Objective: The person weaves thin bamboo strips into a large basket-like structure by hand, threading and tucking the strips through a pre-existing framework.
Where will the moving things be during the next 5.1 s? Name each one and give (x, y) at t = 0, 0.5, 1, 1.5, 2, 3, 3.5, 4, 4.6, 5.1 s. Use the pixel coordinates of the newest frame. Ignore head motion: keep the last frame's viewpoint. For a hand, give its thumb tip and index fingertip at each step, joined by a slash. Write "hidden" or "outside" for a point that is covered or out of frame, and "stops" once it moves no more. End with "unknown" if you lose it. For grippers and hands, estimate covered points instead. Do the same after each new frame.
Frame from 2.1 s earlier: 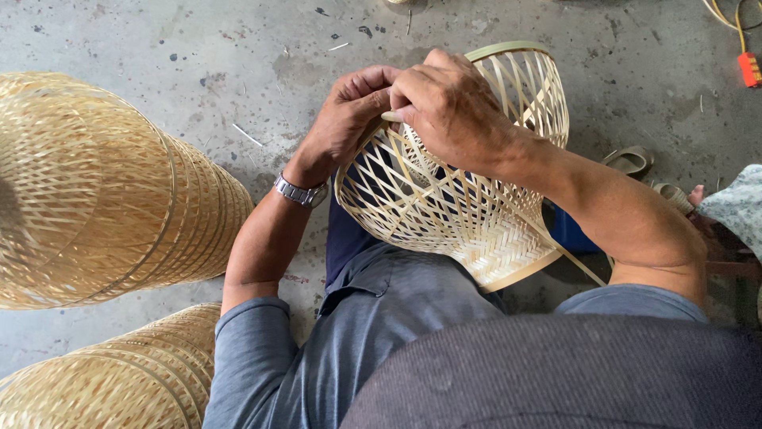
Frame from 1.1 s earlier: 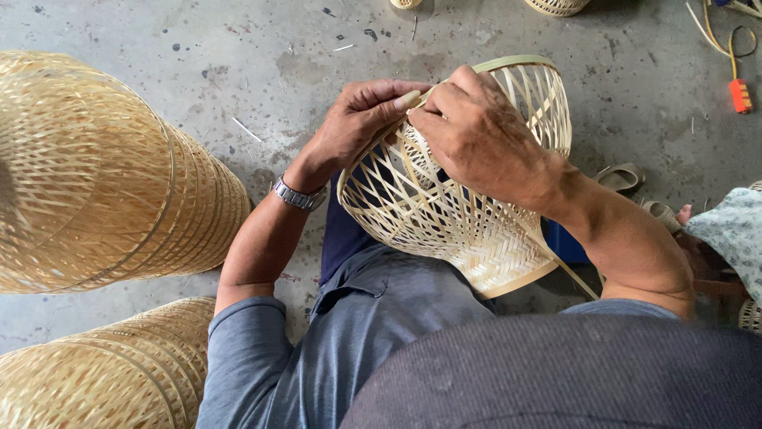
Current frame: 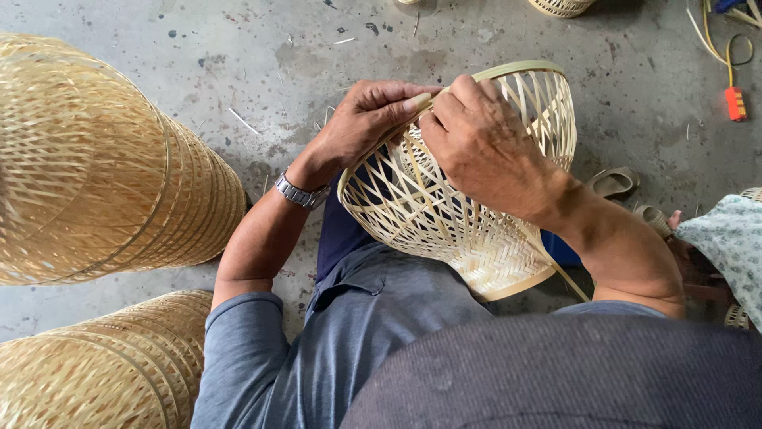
open-weave bamboo basket: (458, 194) (454, 191) (453, 182) (456, 180) (455, 177) (448, 164) (444, 162) (449, 167) (464, 108) (460, 85)
long thin bamboo strip: (538, 248) (551, 257) hidden hidden hidden hidden hidden hidden (550, 161) (578, 111)
left hand: (417, 104)/(438, 93) (411, 102)/(432, 91) (411, 103)/(429, 94) (424, 125)/(438, 107) (419, 120)/(437, 96) (401, 103)/(416, 83) (399, 104)/(415, 85) (401, 107)/(417, 87) (391, 85)/(400, 40) (339, 67)/(342, 24)
right hand: (439, 126)/(440, 120) (433, 129)/(431, 122) (452, 150)/(451, 132) (459, 151)/(461, 134) (442, 172)/(446, 156) (457, 169)/(461, 156) (442, 164)/(447, 152) (418, 167)/(423, 145) (581, 204)/(582, 201) (516, 152)/(525, 136)

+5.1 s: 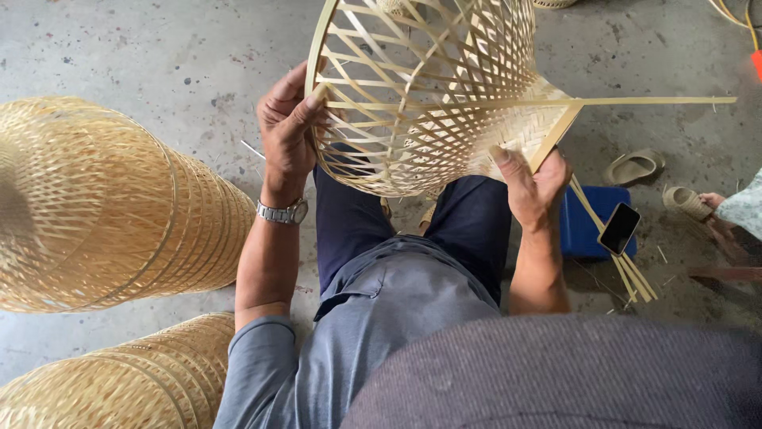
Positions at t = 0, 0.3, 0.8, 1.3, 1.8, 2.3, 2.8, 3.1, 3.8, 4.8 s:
open-weave bamboo basket: (435, 95) (461, 94) (473, 93) (475, 95) (476, 93) (481, 94) (475, 96) (473, 95) (473, 94) (483, 93)
long thin bamboo strip: (554, 102) (559, 92) (572, 88) (572, 87) (573, 88) (568, 82) (557, 88) (557, 93) (558, 99) (573, 97)
left hand: (318, 96)/(318, 58) (354, 109)/(334, 80) (398, 117)/(404, 99) (400, 119)/(407, 100) (408, 119)/(411, 101) (373, 110)/(363, 82) (347, 102)/(354, 85) (345, 101)/(355, 86) (360, 101)/(359, 90) (396, 101)/(373, 42)
right hand: (501, 151)/(512, 134) (491, 139)/(507, 129) (489, 140)/(506, 134) (488, 140)/(507, 134) (488, 141)/(508, 146) (506, 131)/(520, 125) (526, 130)/(537, 122) (531, 136)/(541, 126) (530, 143)/(541, 136) (521, 147)/(535, 143)

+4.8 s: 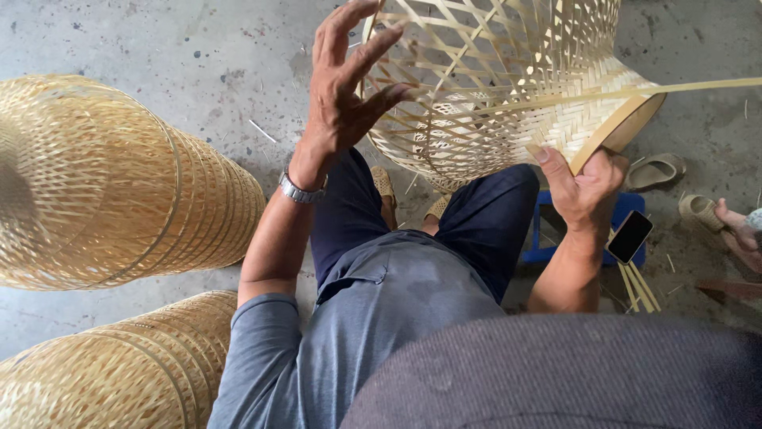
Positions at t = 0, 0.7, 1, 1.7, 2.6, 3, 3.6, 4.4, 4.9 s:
open-weave bamboo basket: (502, 86) (505, 88) (503, 86) (503, 89) (454, 59) (447, 57) (457, 59) (470, 71) (489, 63)
long thin bamboo strip: (601, 97) (607, 101) (606, 99) (602, 94) (541, 47) (533, 43) (537, 63) (562, 50) (510, 29)
left hand: (410, 91)/(388, 27) (362, 66)/(362, 16) (373, 65)/(379, 19) (380, 75)/(378, 14) (377, 30)/outside (375, 34)/outside (383, 41)/(373, 1) (327, 36)/(324, 9) (387, 85)/(381, 59)
right hand: (539, 148)/(554, 143) (555, 152)/(567, 146) (554, 151)/(564, 145) (556, 144)/(565, 141) (478, 94)/(496, 90) (445, 73)/(444, 59) (439, 70)/(443, 65) (557, 94)/(565, 97) (553, 58)/(570, 75)

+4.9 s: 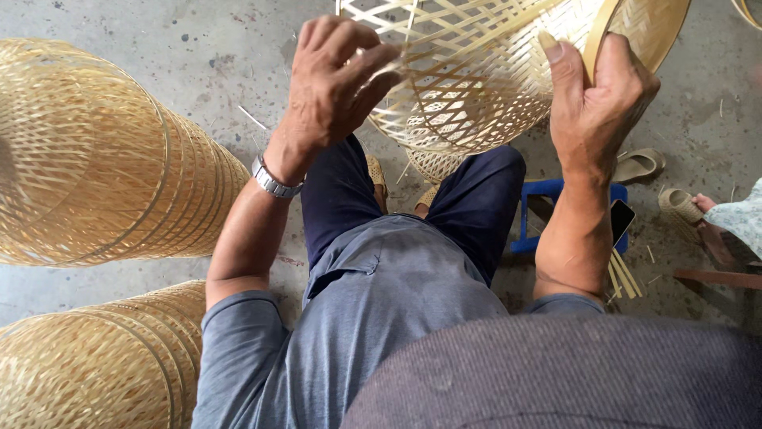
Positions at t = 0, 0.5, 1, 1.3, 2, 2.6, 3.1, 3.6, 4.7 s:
open-weave bamboo basket: (500, 54) (503, 64) (497, 66) (498, 71) (502, 62) (495, 72) (493, 81) (492, 74) (491, 75)
long thin bamboo strip: (524, 19) (514, 30) (514, 35) (515, 40) (538, 24) (548, 33) (548, 38) (548, 35) (538, 33)
left hand: (395, 71)/(390, 43) (378, 78)/(393, 43) (378, 72)/(392, 55) (382, 77)/(397, 55) (388, 93)/(396, 56) (375, 96)/(388, 74) (390, 114)/(401, 95) (394, 121)/(405, 101) (397, 113)/(404, 83)
right hand: (564, 51)/(578, 70) (567, 52)/(580, 56) (563, 61)/(575, 64) (561, 59)/(573, 70) (572, 53)/(589, 72) (584, 65)/(599, 81) (580, 69)/(593, 84) (580, 69)/(598, 92) (559, 79)/(582, 94)

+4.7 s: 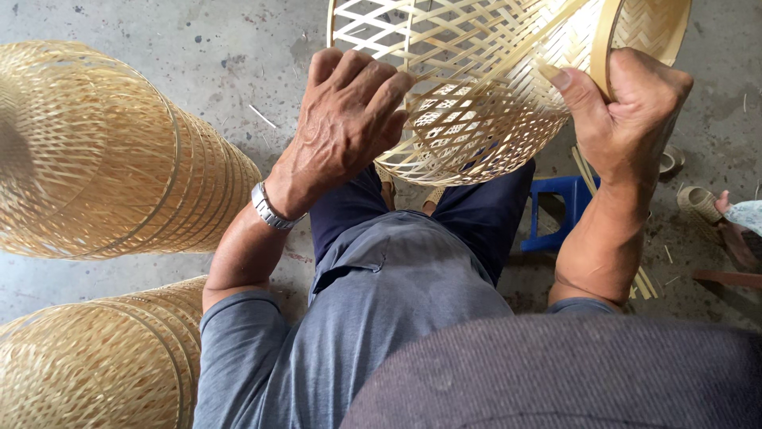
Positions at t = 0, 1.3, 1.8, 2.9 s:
long thin bamboo strip: (542, 31) (536, 37) (553, 40) (551, 55)
left hand: (399, 113)/(406, 83) (406, 125)/(418, 88) (353, 91)/(335, 51) (351, 87)/(351, 58)
right hand: (564, 77)/(588, 93) (564, 77)/(589, 95) (584, 68)/(594, 91) (570, 92)/(580, 112)

